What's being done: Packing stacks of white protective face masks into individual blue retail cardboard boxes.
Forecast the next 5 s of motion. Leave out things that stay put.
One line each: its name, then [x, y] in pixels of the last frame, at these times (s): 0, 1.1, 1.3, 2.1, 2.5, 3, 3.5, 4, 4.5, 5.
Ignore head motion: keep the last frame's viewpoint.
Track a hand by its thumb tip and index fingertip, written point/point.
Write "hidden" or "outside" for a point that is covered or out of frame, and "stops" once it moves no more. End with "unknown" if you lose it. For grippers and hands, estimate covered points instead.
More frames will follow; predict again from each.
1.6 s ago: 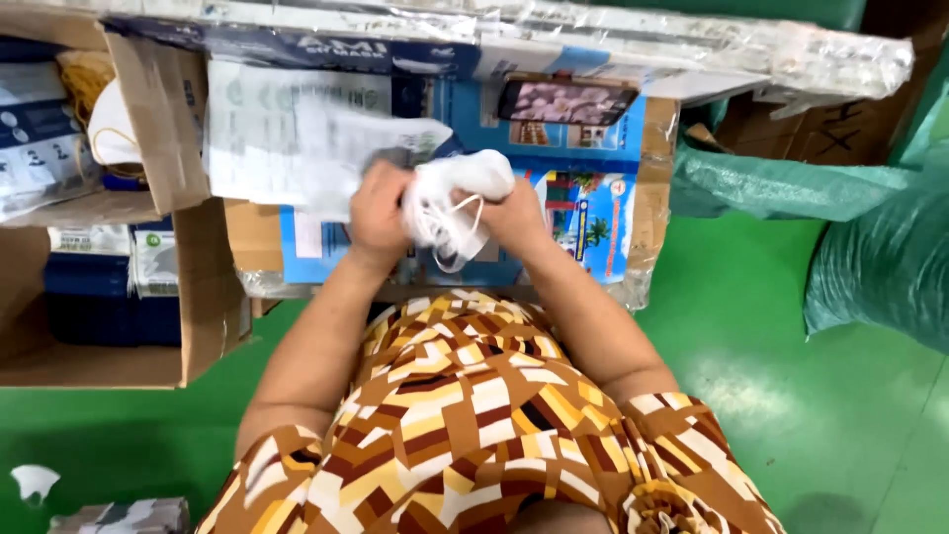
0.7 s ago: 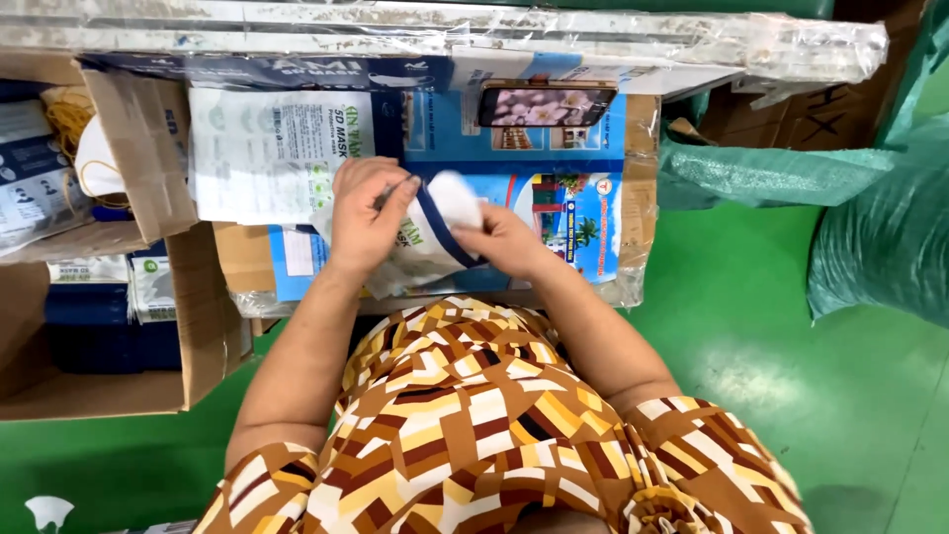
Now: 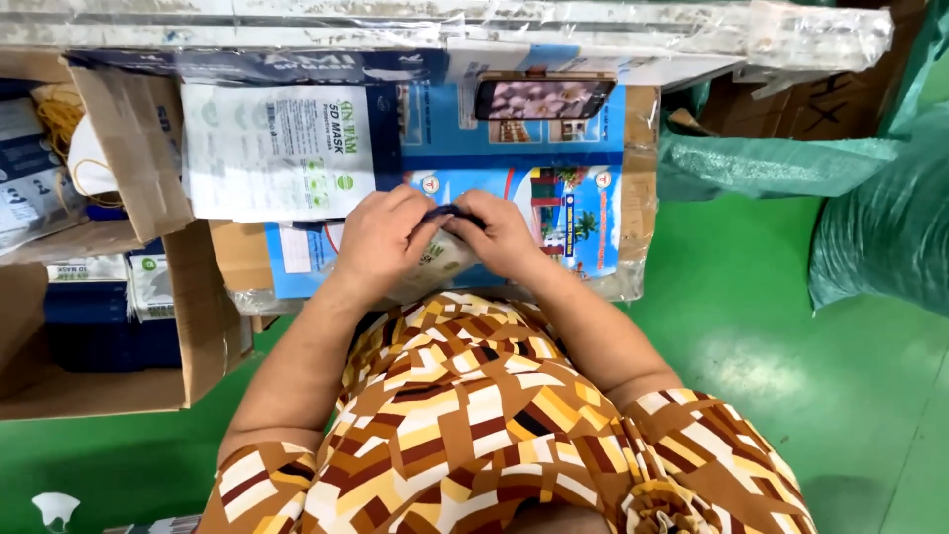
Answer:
white and navy mask pouch: [430, 255] outside outside outside outside outside hidden hidden hidden hidden
stack of white face masks: hidden hidden hidden [458, 198] [469, 207] [504, 177] [418, 222] [444, 195] hidden hidden
white and navy mask pouch: [292, 151] [292, 151] [292, 151] [292, 151] [292, 151] [293, 150] [338, 147] [370, 183] [422, 250] [432, 247]
right hand: [449, 228]/[449, 212] [482, 196]/[483, 185] [484, 200]/[481, 186] [458, 226]/[469, 174] [466, 228]/[460, 204] [505, 202]/[507, 181] [433, 225]/[436, 197] [434, 231]/[428, 215] [436, 256]/[427, 244] [439, 229]/[443, 204]

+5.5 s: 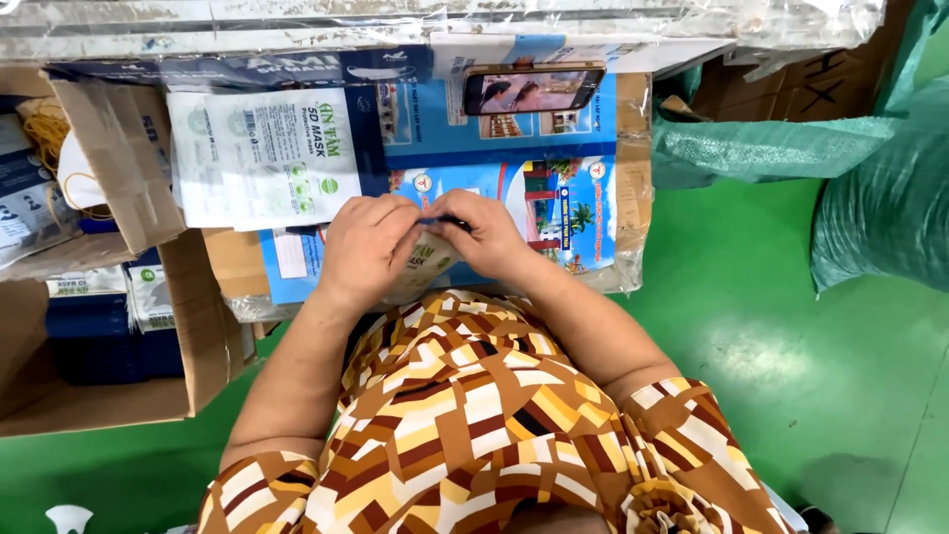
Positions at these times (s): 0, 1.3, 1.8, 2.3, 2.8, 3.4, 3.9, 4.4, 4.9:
stack of white face masks: hidden outside [442, 183] [459, 200] [458, 216] [466, 179] [415, 220] [449, 206] hidden
white and navy mask pouch: [276, 156] [276, 156] [276, 156] [276, 156] [276, 156] [272, 152] [364, 165] [370, 212] [417, 265]
left hand: [419, 228]/[419, 215] outside [412, 221]/[372, 139] [444, 219]/[445, 163] [412, 214]/[424, 177] [373, 163]/[359, 146] [403, 203]/[391, 203] [423, 211]/[412, 197] [423, 211]/[420, 211]
right hand: [433, 228]/[426, 216] [485, 209]/[473, 195] [464, 207]/[476, 164] [451, 233]/[461, 176] [471, 234]/[455, 204] [485, 215]/[474, 177] [430, 219]/[433, 189] [438, 241]/[431, 228] [448, 265]/[442, 257]

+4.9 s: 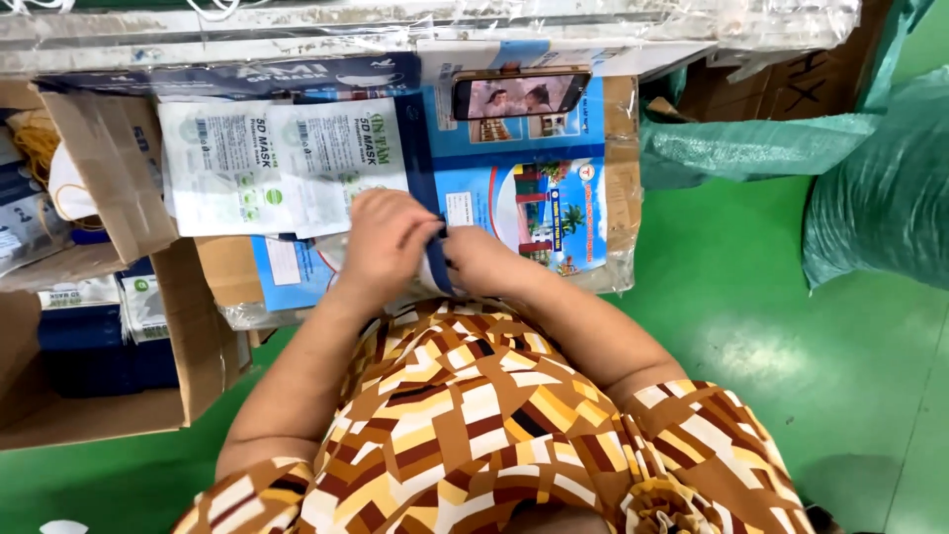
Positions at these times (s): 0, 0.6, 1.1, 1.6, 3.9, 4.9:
white and navy mask pouch: [415, 267] [425, 264] [553, 68] outside hidden hidden
stack of white face masks: hidden hidden hidden hidden outside [441, 203]
white and navy mask pouch: [353, 160] [353, 160] [339, 159] [280, 159] [287, 155] [287, 155]
left hand: [420, 214]/[417, 214] [425, 241]/[416, 234] [372, 178]/[343, 136] [393, 215]/[380, 172] outside [418, 213]/[424, 161]
right hand: [446, 268]/[441, 261] [435, 243]/[434, 234] [551, 144]/[543, 149] [491, 182]/[492, 171] [473, 184]/[475, 175] [452, 223]/[445, 187]

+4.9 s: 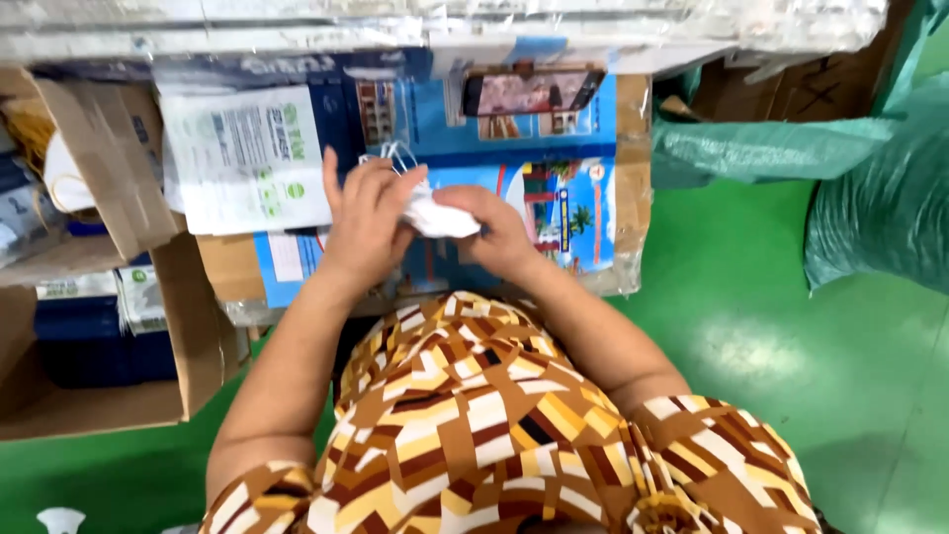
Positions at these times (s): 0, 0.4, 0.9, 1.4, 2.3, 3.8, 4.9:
stack of white face masks: [437, 212] [442, 223] [509, 218] [424, 237] [425, 212] hidden hidden
white and navy mask pouch: [267, 156] [267, 156] [267, 150] [282, 161] [388, 254] [424, 259] hidden
white and navy mask pouch: hidden hidden hidden hidden [311, 160] [311, 160] [257, 150]
left hand: [414, 222]/[421, 170] [427, 243]/[421, 176] [343, 158]/[328, 123] [322, 162]/[311, 172] [389, 197]/[381, 195] [421, 228]/[422, 218] [312, 238]/[304, 181]
right hand: [448, 231]/[442, 195] [431, 239]/[421, 202] [519, 205]/[516, 207] [454, 246]/[435, 218] [439, 242]/[428, 222] [442, 224]/[442, 214] [519, 173]/[513, 164]

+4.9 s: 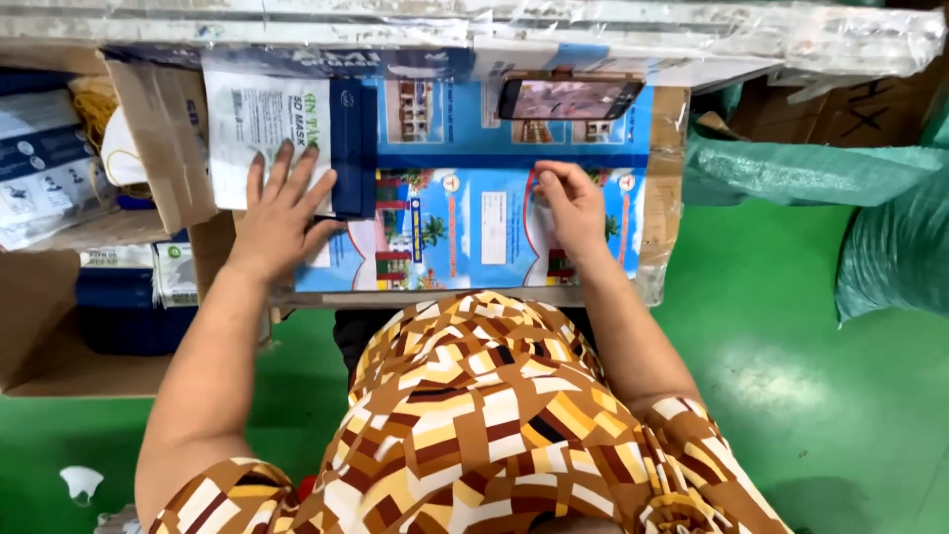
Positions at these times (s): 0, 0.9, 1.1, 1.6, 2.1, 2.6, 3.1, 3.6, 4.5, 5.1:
stack of white face masks: hidden outside outside [435, 173] [452, 200] [622, 300] [455, 219] [462, 187] hidden hidden
white and navy mask pouch: [289, 141] [315, 154] [315, 154] [315, 154] [315, 154] [297, 144] [299, 147] [373, 160] [435, 257] [448, 229]
left hand: [337, 229]/[333, 174] outside outside [420, 208]/[424, 170] [427, 206]/[442, 143] [366, 161]/[344, 122] [355, 151]/[343, 158] [422, 200]/[415, 195] [446, 218]/[441, 205] [424, 178]/[420, 170]
right hand: [545, 176]/[539, 167] [504, 189]/[505, 180] [502, 188]/[498, 180] [459, 191]/[468, 144] [449, 217]/[467, 145] [513, 209]/[503, 191] [463, 234]/[456, 208] [447, 224]/[438, 213] [457, 226]/[455, 214] [493, 209]/[501, 212]

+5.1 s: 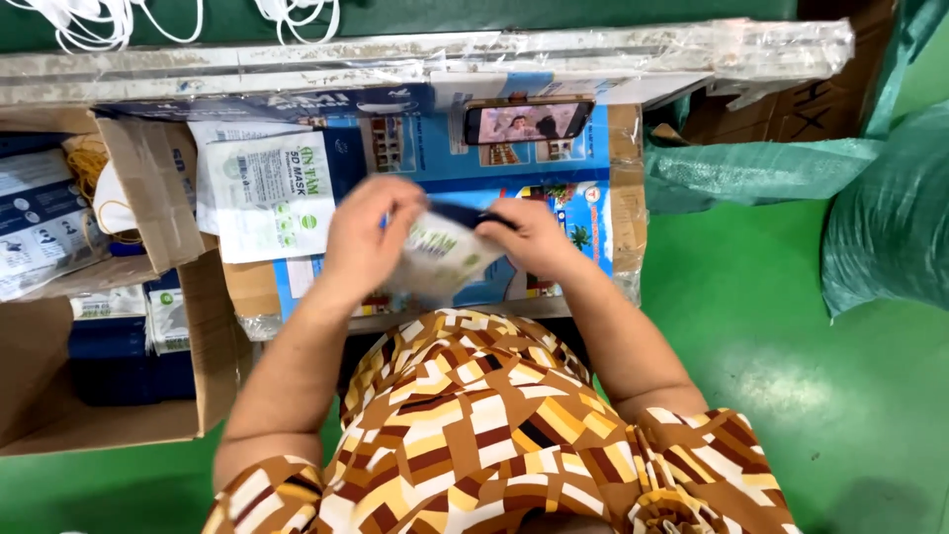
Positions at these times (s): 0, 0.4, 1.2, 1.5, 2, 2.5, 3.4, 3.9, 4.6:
white and navy mask pouch: [440, 252] outside hidden hidden hidden hidden hidden hidden hidden
stack of white face masks: [297, 15] outside [472, 206] [467, 221] [479, 215] [476, 233] [467, 224] [553, 310] [401, 272]
white and navy mask pouch: [282, 196] [282, 196] [282, 196] [282, 196] [282, 196] [282, 196] [282, 196] [297, 185] [309, 183]
left hand: [415, 205]/[411, 198] outside [460, 234]/[454, 150] [447, 239]/[454, 173] [467, 256]/[468, 175] [462, 236]/[475, 188] [444, 246]/[458, 201] [363, 195]/[336, 155] [366, 202]/[357, 202]
right hand: [482, 231]/[490, 233] [551, 185]/[541, 163] [472, 238]/[486, 186] [469, 241]/[497, 170] [465, 232]/[488, 178] [458, 257]/[490, 173] [480, 240]/[471, 210] [525, 270]/[506, 259] [424, 269]/[411, 222]

